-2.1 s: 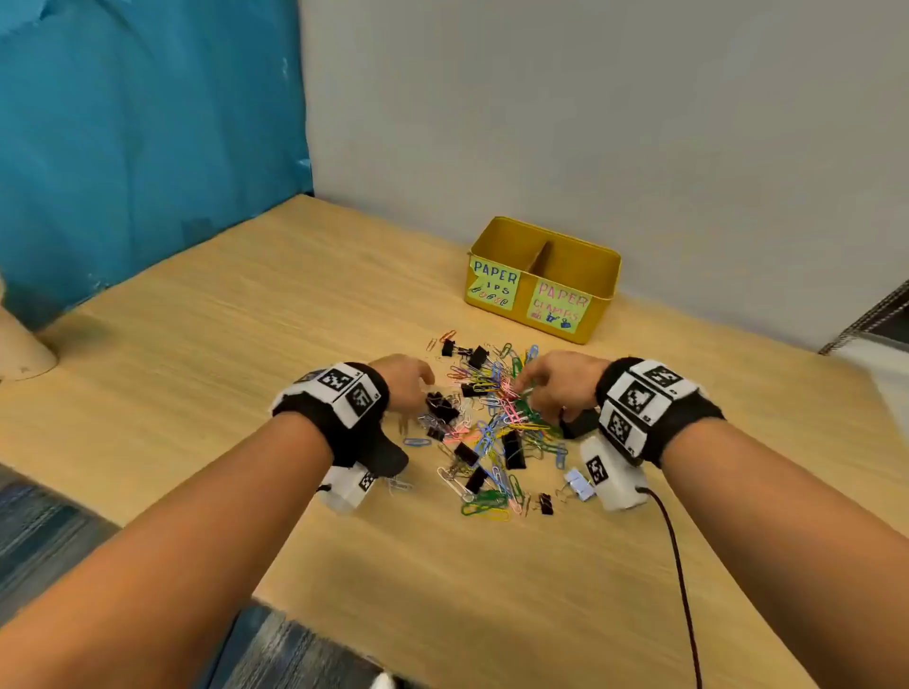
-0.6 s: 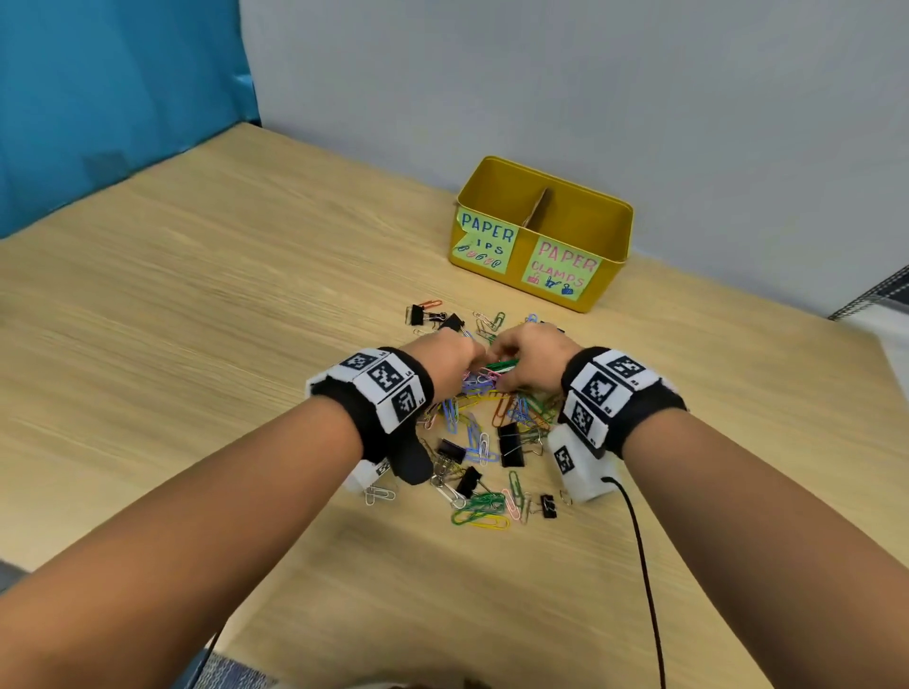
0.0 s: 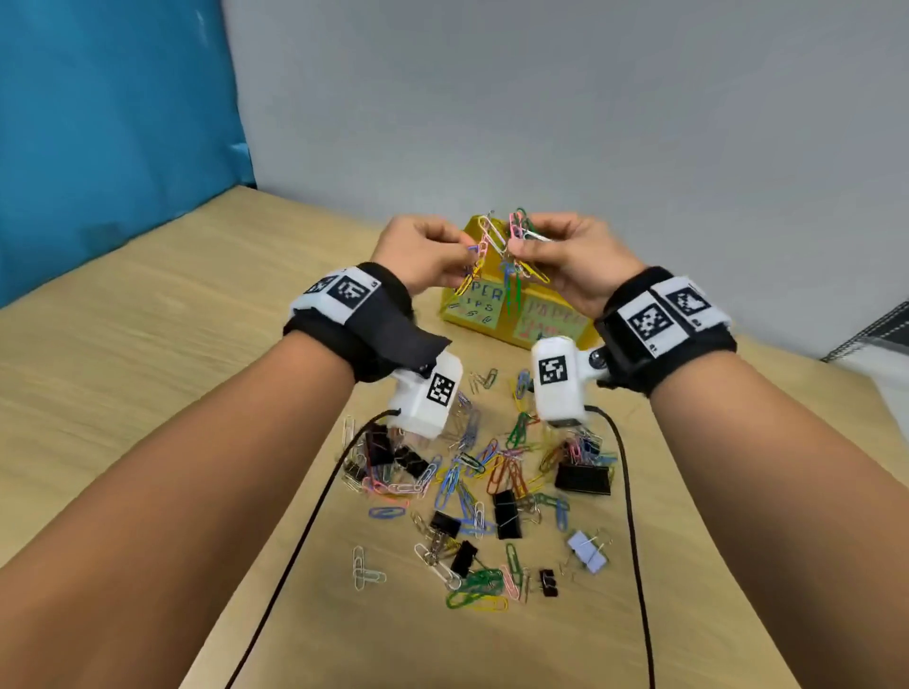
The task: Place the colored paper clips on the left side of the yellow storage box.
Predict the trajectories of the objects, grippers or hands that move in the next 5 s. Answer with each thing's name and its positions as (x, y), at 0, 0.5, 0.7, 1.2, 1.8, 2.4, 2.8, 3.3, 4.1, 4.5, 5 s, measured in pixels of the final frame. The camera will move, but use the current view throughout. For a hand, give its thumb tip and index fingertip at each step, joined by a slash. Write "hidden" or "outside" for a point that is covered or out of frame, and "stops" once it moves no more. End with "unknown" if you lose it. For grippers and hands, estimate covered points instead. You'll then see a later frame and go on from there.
large black binder clip: (378, 448) (378, 448) (378, 448) (378, 448) (378, 448) (378, 448) (378, 448) (356, 409) (325, 356) (308, 349) (300, 365)
small black binder clip: (409, 393) (409, 393) (409, 393) (409, 393) (389, 372) (358, 377) (356, 377) (338, 370) stops
black binder clip: (447, 387) (447, 387) (447, 387) (448, 400) (437, 417) hidden hidden hidden hidden hidden hidden
left hand: (470, 262)/(472, 254) (479, 241)/(486, 242) (452, 242)/(468, 246) (402, 382)/(420, 374) (385, 377)/(382, 360) (346, 376)/(375, 341) (358, 427)/(379, 375) (418, 471)/(416, 442) (293, 360)/(306, 355) (281, 371)/(327, 348) (272, 368)/(311, 347)
right hand: (508, 251)/(504, 232) (490, 254)/(488, 248) (502, 239)/(494, 233) (475, 377)/(439, 380) (446, 412)/(453, 403) (434, 381)/(407, 380) (447, 402)/(393, 385) (433, 414)/(414, 402) (403, 387)/(384, 385) (366, 405)/(335, 405) (358, 419)/(312, 415)

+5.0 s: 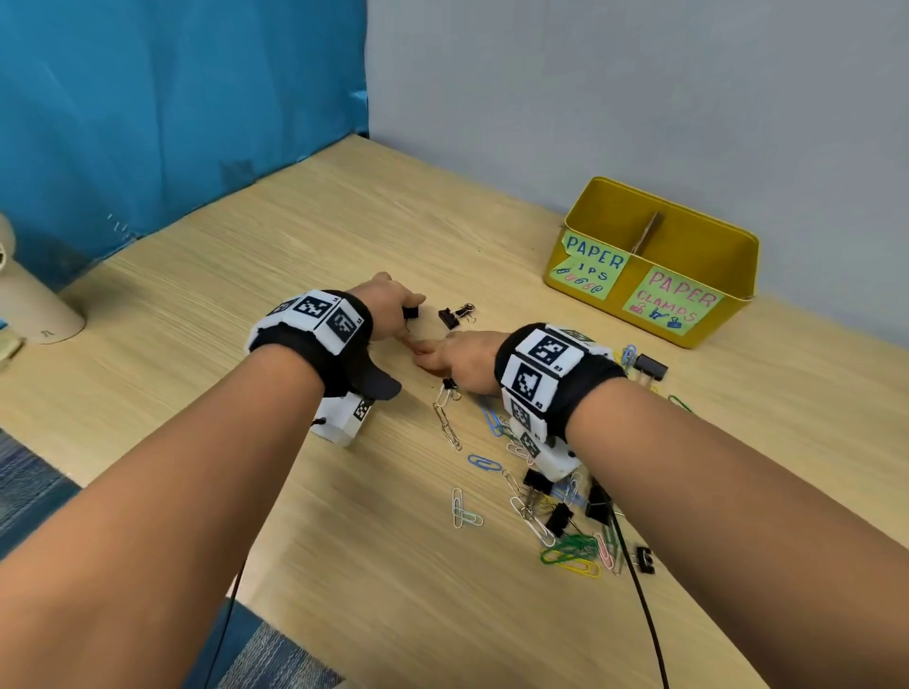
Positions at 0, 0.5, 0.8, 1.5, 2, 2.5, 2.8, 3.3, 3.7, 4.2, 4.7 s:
bunch of colored paper clips: hidden hidden hidden hidden (541, 436) (541, 436) (554, 440) (553, 448) (550, 460) (550, 460) (537, 458)
large black binder clip: (409, 311) (397, 314) (389, 317) stops
tiny black binder clip: (466, 429) (466, 429) (470, 401) (479, 338) (443, 348) stops
black binder clip: (558, 519) (558, 519) (558, 519) (558, 519) (558, 519) (558, 519) (558, 519) (561, 518) (559, 530) (545, 622) (545, 622)
black binder clip: (538, 482) (538, 482) (538, 482) (538, 482) (538, 482) (538, 482) (538, 482) (531, 494) (525, 504) (517, 517) hidden
left hand: (384, 311)/(417, 295) (455, 364)/(462, 331) (475, 419)/(514, 353) (476, 331)/(482, 332) (474, 436)/(495, 416) (549, 432)/(550, 398) (547, 465)/(543, 428) (537, 486)/(534, 462) (524, 529)/(515, 509) (524, 513)/(516, 500) (515, 437)/(503, 434)
right hand: (460, 370)/(413, 361) (525, 361)/(486, 362) (523, 429)/(529, 408) (541, 340)/(513, 324) (577, 375)/(538, 375) (592, 402)/(570, 401) (550, 504)/(581, 495) (557, 507)/(561, 490) (552, 514)/(565, 516) (516, 575)/(525, 547) (546, 479)/(554, 489)

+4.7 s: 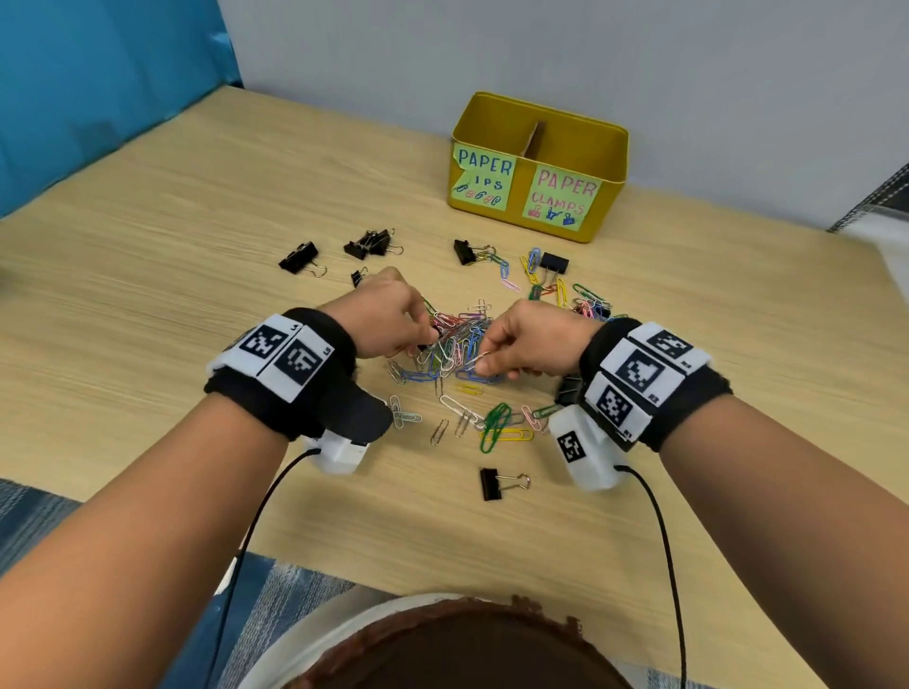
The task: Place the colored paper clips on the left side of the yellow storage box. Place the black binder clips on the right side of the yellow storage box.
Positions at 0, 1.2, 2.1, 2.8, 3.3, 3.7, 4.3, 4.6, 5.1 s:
bunch of colored paper clips: (457, 347) (478, 340) (474, 339) (491, 304) (508, 71) hidden hidden hidden hidden
black binder clip: (464, 251) (464, 251) (464, 251) (464, 251) (456, 248) (449, 246) (439, 243) (431, 250) (404, 245)
left hand: (438, 338)/(427, 340) (454, 385)/(466, 380) (462, 384)/(447, 296) (453, 320)/(456, 306) (493, 114)/(493, 94) (487, 104)/(490, 111) (452, 275)/(456, 264) (427, 277)/(438, 270) (468, 268)/(491, 227)
right hand: (471, 366)/(480, 375) (509, 366)/(502, 368) (498, 359)/(490, 303) (509, 308)/(496, 294) (517, 84)/(526, 57) (504, 123)/(493, 108) (559, 264)/(549, 266) (503, 263)/(466, 248) (531, 293)/(496, 293)

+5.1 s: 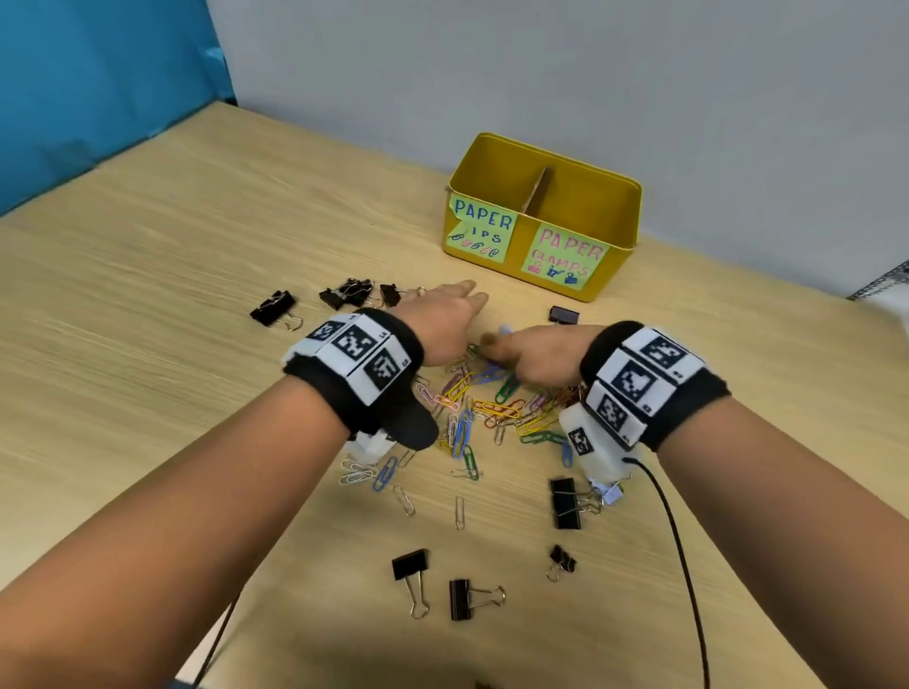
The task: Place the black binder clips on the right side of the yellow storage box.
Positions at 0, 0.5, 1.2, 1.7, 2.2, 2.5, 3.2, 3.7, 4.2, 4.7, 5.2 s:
large black binder clip: (589, 416) (589, 416) (619, 444) (656, 441) (692, 439) hidden hidden hidden hidden hidden hidden
light blue binder clip: (609, 492) (609, 492) (609, 492) (609, 492) (609, 492) (602, 505) (610, 562) stops
tiny black binder clip: hidden hidden hidden (638, 462) (638, 462) (659, 477) (625, 503) stops
tiny black binder clip: hidden hidden hidden (602, 387) (602, 387) (602, 387) (602, 387) (602, 387) (598, 385) (627, 391) (660, 397)
left hand: (456, 333)/(485, 285) (500, 386)/(482, 379) (552, 440)/(595, 401) (555, 440)/(584, 407) (598, 456)/(641, 432) (595, 469)/(621, 472) (543, 447)/(575, 456) (557, 504)/(594, 459) (576, 467)/(594, 420) (583, 423)/(576, 380) (478, 375)/(486, 345)
right hand: (522, 365)/(487, 356) (590, 329)/(565, 334) (585, 439)/(615, 399) (612, 426)/(615, 396) (683, 421)/(681, 409) (660, 464)/(660, 464) (613, 458)/(608, 442) (608, 447)/(595, 445) (599, 382)/(606, 388) (645, 372)/(639, 368) (582, 358)/(571, 345)

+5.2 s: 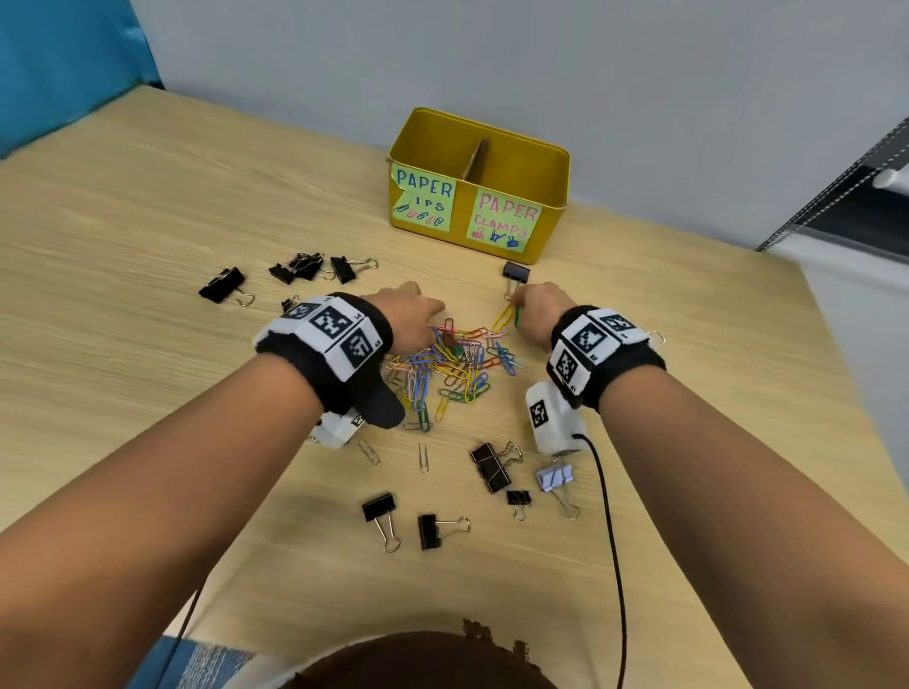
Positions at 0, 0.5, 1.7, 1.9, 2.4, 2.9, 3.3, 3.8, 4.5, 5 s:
bunch of colored paper clips: (457, 358) (438, 367) (416, 377) (400, 384) (431, 366) (437, 347) (456, 200) (446, 132) hidden hidden
bunch of colored paper clips: hidden hidden hidden hidden hidden hidden (434, 375) (434, 375) (438, 386) (445, 391)
tiny black binder clip: (597, 336) (627, 337) stops
left hand: (432, 333)/(438, 308) (390, 348)/(425, 329) (391, 416)/(373, 396) (383, 453)/(368, 423) (413, 409)/(420, 317) (402, 348)/(412, 332) (412, 231)/(420, 220) (438, 135)/(438, 132) (401, 359)/(427, 361) (385, 379)/(401, 358)
right hand: (527, 312)/(518, 304) (478, 344)/(443, 328) (437, 416)/(462, 371) (412, 461)/(448, 408) (438, 400)/(442, 326) (460, 354)/(455, 342) (464, 231)/(458, 212) (441, 150)/(438, 142) (464, 339)/(435, 346) (517, 404)/(504, 389)

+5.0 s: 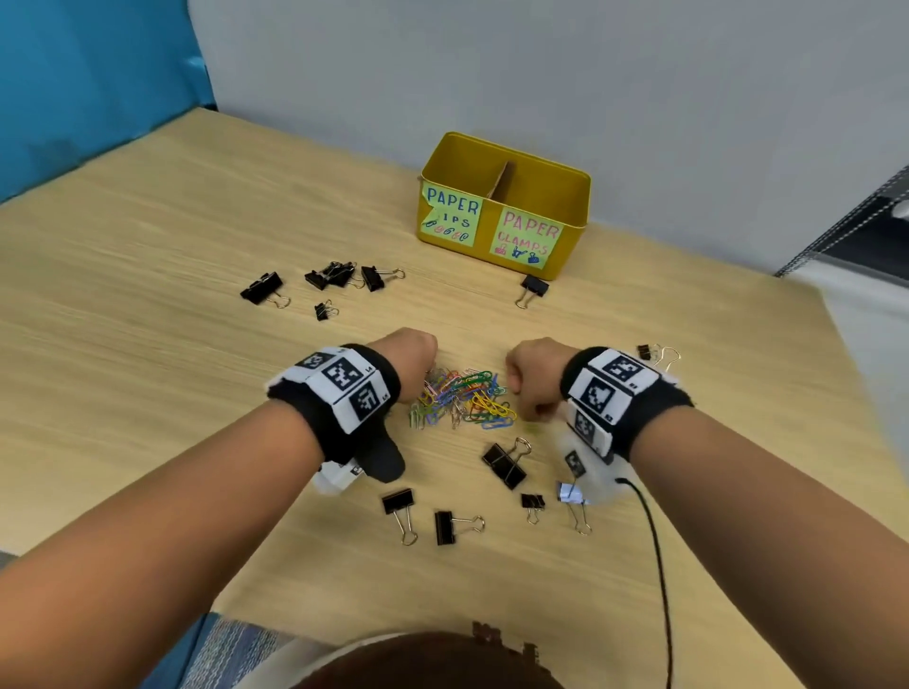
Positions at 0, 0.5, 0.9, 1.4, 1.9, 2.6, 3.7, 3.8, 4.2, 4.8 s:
bunch of colored paper clips: (462, 398) (462, 398) (462, 398) (462, 398) (468, 388) (461, 372) hidden hidden hidden hidden
left hand: (408, 382)/(423, 364) (403, 396)/(424, 358) (409, 387)/(435, 357) (419, 411)/(438, 368) (446, 414)/(431, 380) (437, 362)/(446, 352) (468, 171)/(457, 162) (468, 165)/(454, 158) (439, 398)/(468, 348) (444, 361)/(448, 355)
right hand: (534, 411)/(521, 397) (578, 341)/(563, 344) (591, 342)/(588, 350) (520, 379)/(511, 377) (495, 399)/(507, 388) (470, 378)/(459, 359) (478, 160)/(473, 151) (490, 163)/(474, 155) (493, 400)/(483, 351) (465, 372)/(461, 359)

